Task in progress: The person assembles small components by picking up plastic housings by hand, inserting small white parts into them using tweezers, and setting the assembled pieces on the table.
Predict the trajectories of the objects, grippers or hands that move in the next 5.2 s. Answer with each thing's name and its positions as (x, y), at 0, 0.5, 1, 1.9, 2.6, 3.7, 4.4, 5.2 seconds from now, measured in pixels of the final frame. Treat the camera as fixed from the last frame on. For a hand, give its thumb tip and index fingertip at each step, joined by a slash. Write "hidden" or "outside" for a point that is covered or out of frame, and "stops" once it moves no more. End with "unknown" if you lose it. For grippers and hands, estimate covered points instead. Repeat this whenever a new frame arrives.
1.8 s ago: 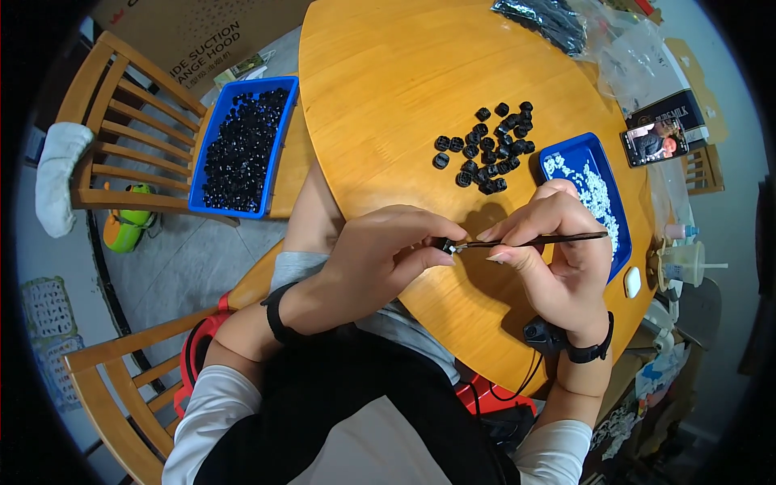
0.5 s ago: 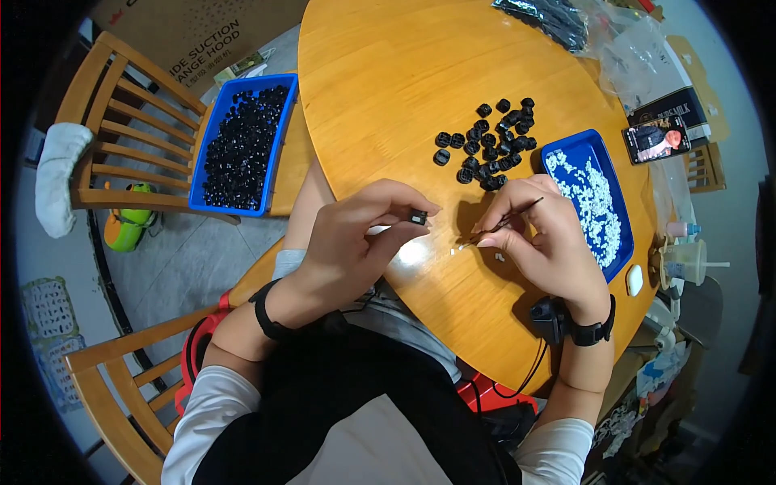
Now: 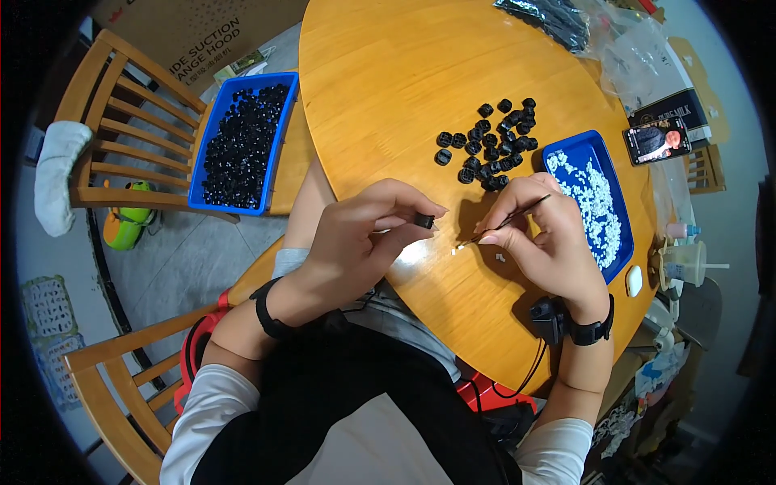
black tweezers: (506, 221) (531, 225) (530, 234) (527, 228) (496, 219) (536, 215) (529, 232) (532, 247)
small black plastic housing: (424, 221) (444, 234) (447, 240) (430, 231) hidden hidden hidden hidden
small black plastic housing: (443, 158) (443, 158) (443, 158) (443, 158) (443, 158) (442, 233) (446, 239) (444, 245)
tiny white plastic insert: hidden hidden hidden hidden hidden (456, 232) (450, 242) (448, 245)
left hand: (422, 237)/(435, 207) (435, 247)/(444, 225) (436, 253)/(443, 231) (416, 239)/(420, 216) (227, 129)/(219, 120) (438, 246)/(441, 224) (442, 256)/(441, 235) (443, 261)/(439, 239)
right hand: (486, 238)/(499, 232) (498, 234)/(523, 225) (493, 240)/(512, 235) (488, 240)/(508, 235) (469, 238)/(489, 229) (499, 220)/(522, 209) (492, 240)/(515, 230) (487, 254)/(508, 250)

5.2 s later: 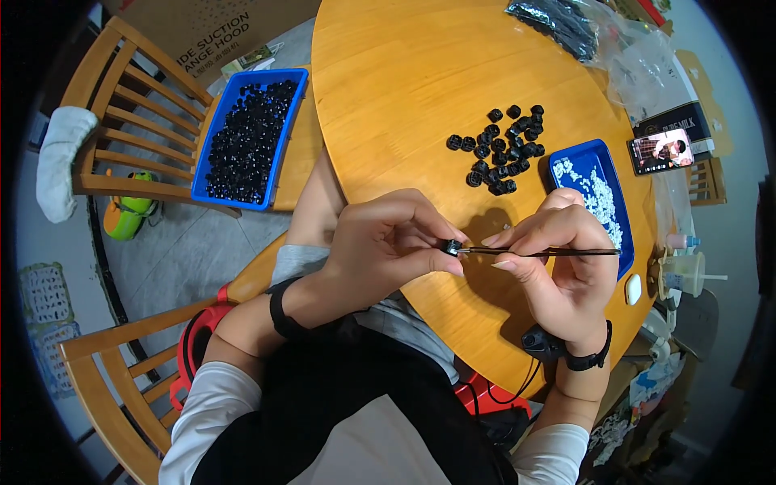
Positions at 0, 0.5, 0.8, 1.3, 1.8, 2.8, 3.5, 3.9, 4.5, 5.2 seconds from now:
black tweezers: (540, 252) (541, 249) (545, 234) (550, 215) (549, 211) (552, 246) (560, 251) (553, 255) stops
small black plastic housing: (451, 247) (453, 247) (446, 237) (441, 232) (442, 233) (462, 251) (455, 249) (464, 254) stops
tiny white plastic insert: (456, 247) (457, 247) (447, 240) (442, 236) (441, 236) hidden hidden hidden hidden hidden
left hand: (449, 264)/(447, 242) (451, 261)/(452, 241) (442, 249)/(452, 229) (436, 245)/(451, 224) (438, 247)/(452, 223) (451, 264)/(461, 243) (452, 261)/(462, 239) (452, 267)/(462, 244) (453, 265)/(467, 244) (451, 264)/(461, 242)
right hand: (495, 257)/(516, 254) (498, 256)/(517, 251) (528, 242)/(550, 227) (532, 229)/(550, 217) (534, 224)/(550, 212) (515, 256)/(536, 253) (516, 261)/(541, 255) (511, 261)/(528, 258) (501, 267)/(527, 265) (507, 264)/(526, 260)

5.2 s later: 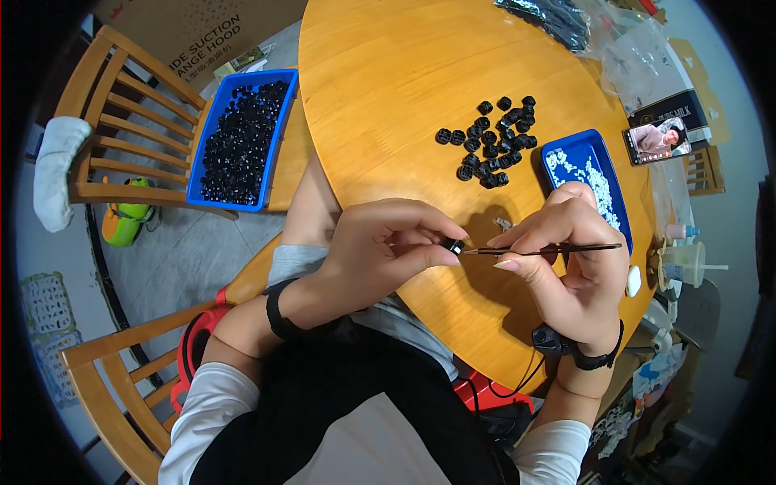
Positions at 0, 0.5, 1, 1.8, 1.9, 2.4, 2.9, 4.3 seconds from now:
black tweezers: (542, 249) (538, 251) (537, 250) (537, 252) (548, 239) (549, 186) (539, 190) (557, 212)
small black plastic housing: (453, 245) (454, 249) (451, 248) (451, 251) (437, 242) hidden hidden hidden
small black plastic housing: (443, 136) (443, 136) (443, 136) (443, 136) (443, 136) (443, 136) (443, 136) (459, 230)
left hand: (444, 260)/(453, 237) (444, 260)/(452, 239) (446, 258)/(454, 238) (441, 259)/(451, 237) (423, 245)/(435, 222) (225, 125)/(222, 114) (354, 135)/(352, 116) (453, 245)/(461, 218)
right hand: (499, 259)/(518, 254) (491, 260)/(517, 255) (490, 261)/(517, 256) (497, 259)/(522, 252) (513, 243)/(537, 239) (527, 203)/(542, 191) (515, 206)/(528, 196) (525, 220)/(555, 205)

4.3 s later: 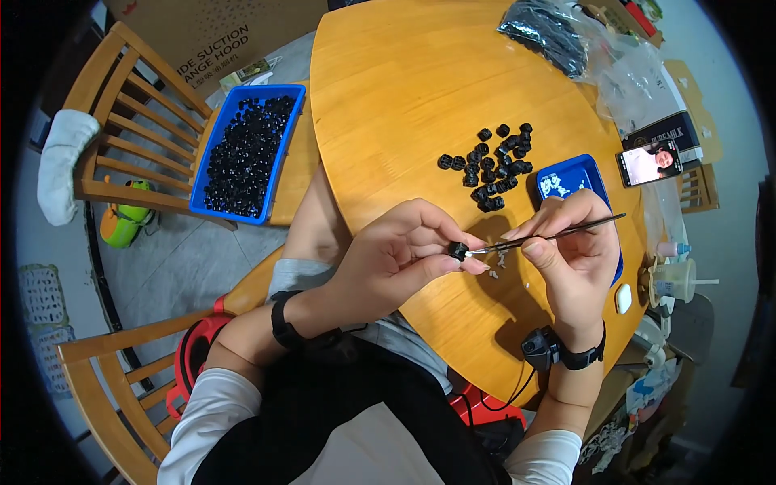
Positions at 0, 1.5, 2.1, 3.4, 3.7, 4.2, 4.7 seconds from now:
black tweezers: (548, 235) (548, 247) (535, 215) (547, 230) (545, 220) stops
small black plastic housing: (457, 251) (454, 252) (439, 238) (458, 251) (466, 262) (468, 259) (460, 244)
tiny white plastic insert: hidden hidden hidden (473, 252) (475, 241) (474, 237) (474, 229)
left hand: (451, 264)/(460, 239) (446, 263)/(448, 236) (434, 247)/(445, 224) (451, 268)/(457, 244) (458, 277)/(460, 255) (460, 272)/(465, 251) (454, 260)/(456, 241)
right hand: (518, 243)/(547, 229) (519, 250)/(543, 244) (515, 229)/(529, 218) (515, 237)/(539, 229) (515, 227)/(537, 219) stops

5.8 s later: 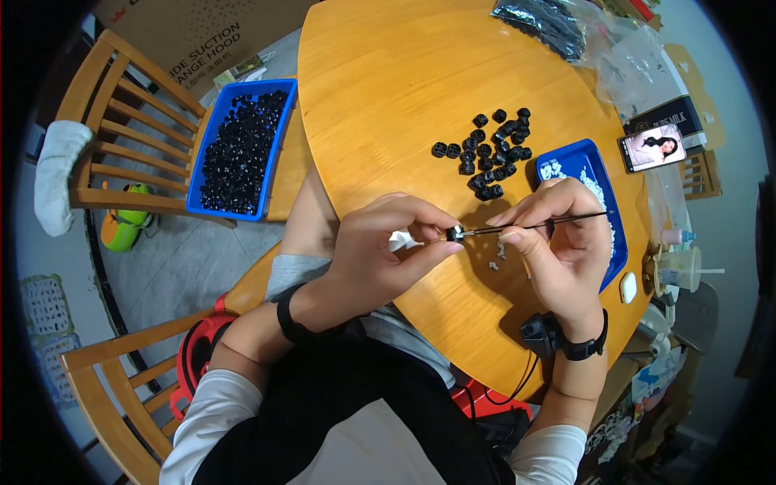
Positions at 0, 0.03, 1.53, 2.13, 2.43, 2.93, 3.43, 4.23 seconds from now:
black tweezers: (535, 224) (535, 223) (469, 236) (446, 239) (445, 240) (458, 232) (479, 224) (460, 222)
small black plastic housing: (455, 234) (455, 234) (301, 116) hidden hidden hidden hidden hidden
small black plastic housing: (439, 149) (439, 149) (439, 149) (439, 149) (439, 149) (439, 149) (385, 175) (391, 197)
tiny white plastic insert: (460, 235) (459, 235) (299, 116) hidden hidden hidden hidden hidden
left hand: (449, 248)/(450, 227) (448, 248)/(450, 227) (306, 129)/(296, 103) (248, 123)/(239, 109) (340, 99)/(336, 78) (437, 154)/(439, 135) (383, 180)/(402, 162) (391, 210)/(403, 189)
right hand: (500, 228)/(520, 224) (501, 229)/(519, 224) (442, 251)/(459, 240) (413, 255)/(428, 250) (415, 257)/(427, 249) (422, 245)/(439, 243) (447, 237)/(462, 231) (431, 237)/(447, 232)

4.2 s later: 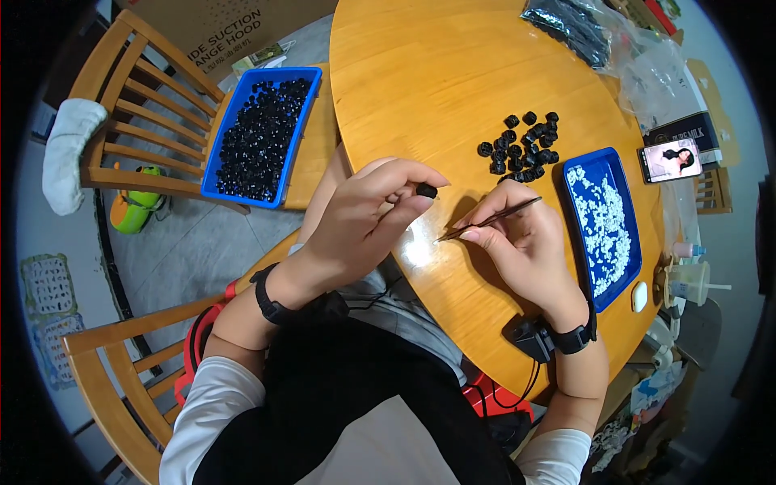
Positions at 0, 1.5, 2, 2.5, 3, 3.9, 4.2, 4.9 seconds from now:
black tweezers: (490, 221) (523, 236) (557, 251) (557, 248) (569, 205) (570, 207) (567, 207) (587, 225)
small black plastic housing: (426, 192) (469, 233) (467, 231) (467, 232) (460, 227) (462, 245) (462, 246) (478, 244)
left hand: (424, 204)/(436, 184) (459, 241)/(467, 226) (456, 238)/(465, 225) (454, 238)/(467, 223) (450, 235)/(464, 222) (455, 259)/(476, 240) (453, 261)/(474, 243) (466, 257)/(482, 233)
right hand: (460, 234)/(477, 230) (525, 241)/(552, 232) (520, 247)/(539, 249) (524, 246)/(542, 244) (548, 220)/(566, 208) (551, 219)/(568, 207) (547, 217)/(565, 207) (555, 228)/(575, 217)

